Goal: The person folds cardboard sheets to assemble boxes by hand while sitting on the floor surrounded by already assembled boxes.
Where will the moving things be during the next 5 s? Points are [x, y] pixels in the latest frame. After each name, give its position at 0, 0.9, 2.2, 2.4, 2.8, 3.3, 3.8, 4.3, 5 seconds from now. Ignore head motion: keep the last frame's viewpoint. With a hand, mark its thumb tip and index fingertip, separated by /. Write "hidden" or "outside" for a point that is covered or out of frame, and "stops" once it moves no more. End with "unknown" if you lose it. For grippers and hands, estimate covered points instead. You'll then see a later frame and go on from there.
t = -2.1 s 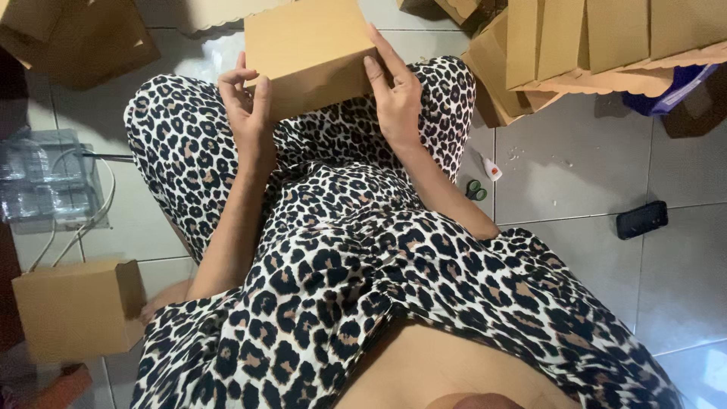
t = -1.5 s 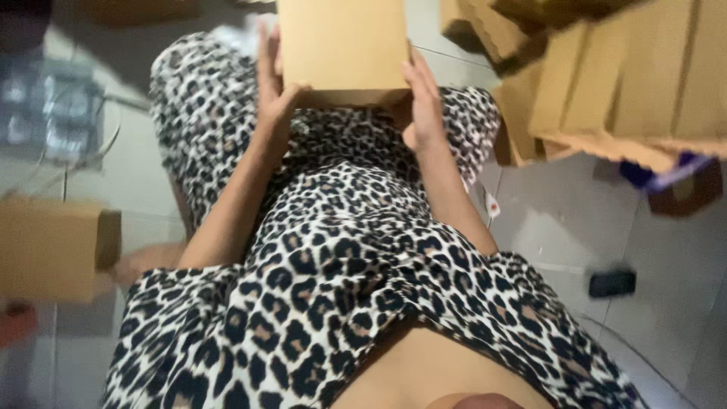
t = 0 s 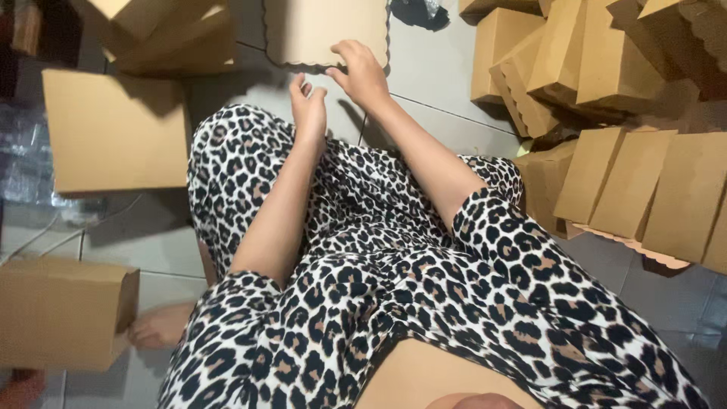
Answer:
scalloped cardboard box sheet: [326, 28] [326, 28] [329, 18] [327, 13] [332, 7] [341, 32] [342, 39] stops
left hand: [321, 91]/[301, 75] [327, 67]/[301, 49] [325, 65]/[308, 49] [324, 64]/[303, 50] [321, 56]/[309, 31] [306, 68]/[304, 59] [274, 72]/[298, 60] [281, 65]/[303, 59] [313, 89]/[313, 76]
right hand: [330, 73]/[335, 51] [337, 48]/[330, 20] [344, 53]/[339, 27] [344, 46]/[338, 25] [350, 51]/[342, 10] [367, 89]/[357, 59] [358, 92]/[356, 70] [361, 82]/[357, 66] [369, 99]/[364, 91]

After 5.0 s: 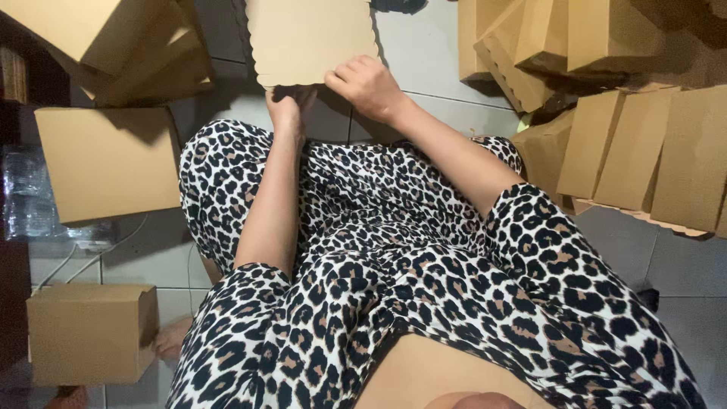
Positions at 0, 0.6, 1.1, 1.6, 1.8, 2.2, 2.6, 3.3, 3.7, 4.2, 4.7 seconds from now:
scalloped cardboard box sheet: [311, 34] [332, 34] [337, 79] [385, 121] [396, 132] [385, 134] [381, 126] [379, 108] [381, 102] [389, 111] [392, 122]
left hand: [291, 85]/[290, 73] [291, 83]/[295, 76] [295, 92]/[314, 94] [290, 132]/[284, 115] [366, 193]/[358, 176] [359, 178]/[357, 175] [356, 163]/[351, 174] [357, 151]/[363, 151] [370, 148]/[357, 153] [331, 113]/[329, 106] [338, 134]/[323, 123]
right hand: [340, 86]/[333, 78] [374, 61]/[360, 64] [385, 158]/[383, 162] [400, 170]/[402, 172] [407, 181]/[412, 178] [393, 173]/[397, 178] [382, 186]/[382, 169] [415, 145]/[412, 142] [443, 142]/[441, 140] [474, 97]/[465, 84] [412, 151]/[427, 112]

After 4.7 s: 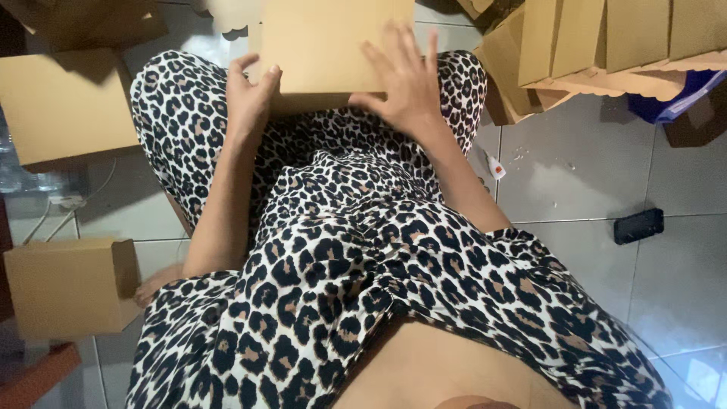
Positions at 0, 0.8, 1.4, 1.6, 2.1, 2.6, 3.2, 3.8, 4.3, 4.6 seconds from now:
scalloped cardboard box sheet: [335, 48] [325, 63] [326, 48] [323, 46] [329, 38] [321, 66] [320, 68] [327, 69] [337, 24] [309, 41]
left hand: [274, 68]/[259, 57] [294, 110]/[299, 96] [272, 68]/[242, 32] [268, 55]/[258, 42] [247, 32]/[262, 38] [255, 58]/[257, 80] [306, 126]/[290, 112] [319, 104]/[286, 105] [259, 50]/[186, 3] [251, 15]/outside
right hand: [362, 83]/[370, 30] [323, 98]/[309, 91] [391, 71]/[375, 50] [400, 29]/[382, 14] [404, 8]/outside [333, 106]/[337, 33] [352, 103]/[326, 88] [380, 92]/[371, 82] [411, 11]/[417, 7] [373, 67]/[378, 53]

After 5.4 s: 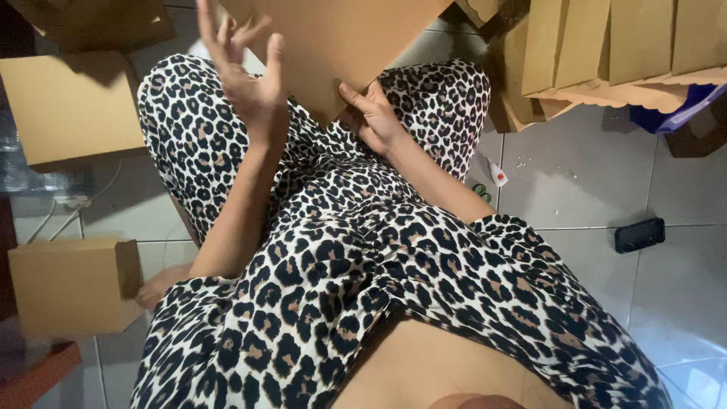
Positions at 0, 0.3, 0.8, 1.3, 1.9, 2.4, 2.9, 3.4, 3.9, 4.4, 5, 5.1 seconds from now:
scalloped cardboard box sheet: [335, 43] [338, 43] [323, 53] [318, 71] [318, 69] [323, 70] [310, 51] [336, 50] [330, 69] [335, 66] [326, 75] [327, 79]
left hand: [274, 43]/[200, 5] [266, 22]/[207, 2] [253, 70]/[260, 58] [260, 98]/[265, 91] [322, 91]/[297, 71] [309, 89]/[267, 88] [242, 49]/[196, 59] [245, 45]/outside [316, 65]/[289, 41] [325, 41]/[307, 13] [311, 66]/[299, 54] [309, 61]/[296, 58]
right hand: [346, 84]/[344, 72] [337, 92]/[338, 80] [360, 104]/[363, 51] [330, 94]/[326, 7] [354, 87]/[346, 78] [370, 88]/[392, 80] [413, 65]/[415, 28] [366, 35]/[345, 18] [358, 64]/[356, 55] [336, 36]/[345, 40] [337, 41]/[346, 40] [340, 60]/[348, 55]

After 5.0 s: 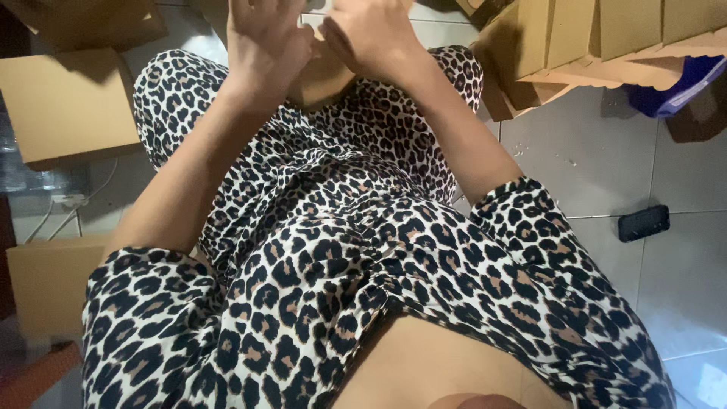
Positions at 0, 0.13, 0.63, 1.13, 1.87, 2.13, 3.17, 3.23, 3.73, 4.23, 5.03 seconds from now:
scalloped cardboard box sheet: [320, 68] [321, 72] [324, 58] [327, 49] [332, 52] [330, 53] [316, 55] [318, 56] [320, 55] [292, 21] [326, 67]
left hand: [305, 59]/[292, 47] [302, 54]/[288, 51] [291, 60]/[277, 57] [294, 33]/outside [326, 50]/[317, 33] [319, 52]/[310, 57] [276, 24]/[275, 28] [278, 25]/[276, 30] [278, 25]/[275, 32] [239, 7]/outside [230, 97]/[134, 70]
right hand: [331, 32]/[339, 31] [333, 52]/[342, 47] [372, 21]/[377, 10] unknown

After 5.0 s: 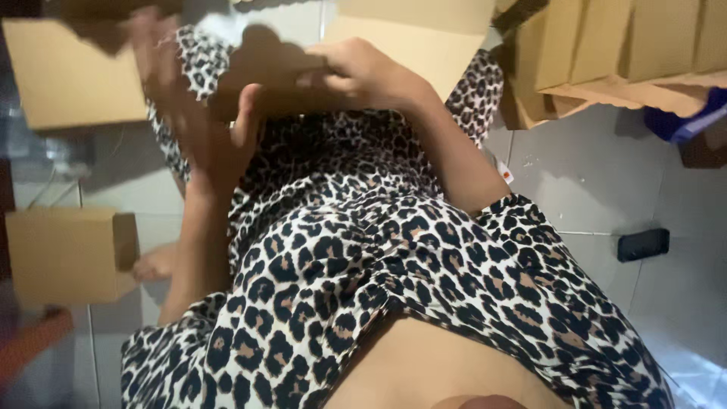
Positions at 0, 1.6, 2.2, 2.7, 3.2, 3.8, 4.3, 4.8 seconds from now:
scalloped cardboard box sheet: [346, 59] [323, 60] [324, 38] [398, 11] [323, 26] [334, 29] [315, 39] [320, 48]
left hand: [249, 82]/[157, 46] [252, 53]/[254, 56] [277, 38]/[219, 8] outside [261, 26]/[239, 2] [245, 24]/[230, 5] [231, 28]/[236, 20] [255, 42]/[252, 40]
right hand: [317, 75]/[294, 65] [330, 64]/[321, 45] [350, 27]/[321, 13] outside [348, 17]/[335, 1] [364, 24]/[374, 15] [327, 13]/[320, 3] [289, 18]/[294, 22]

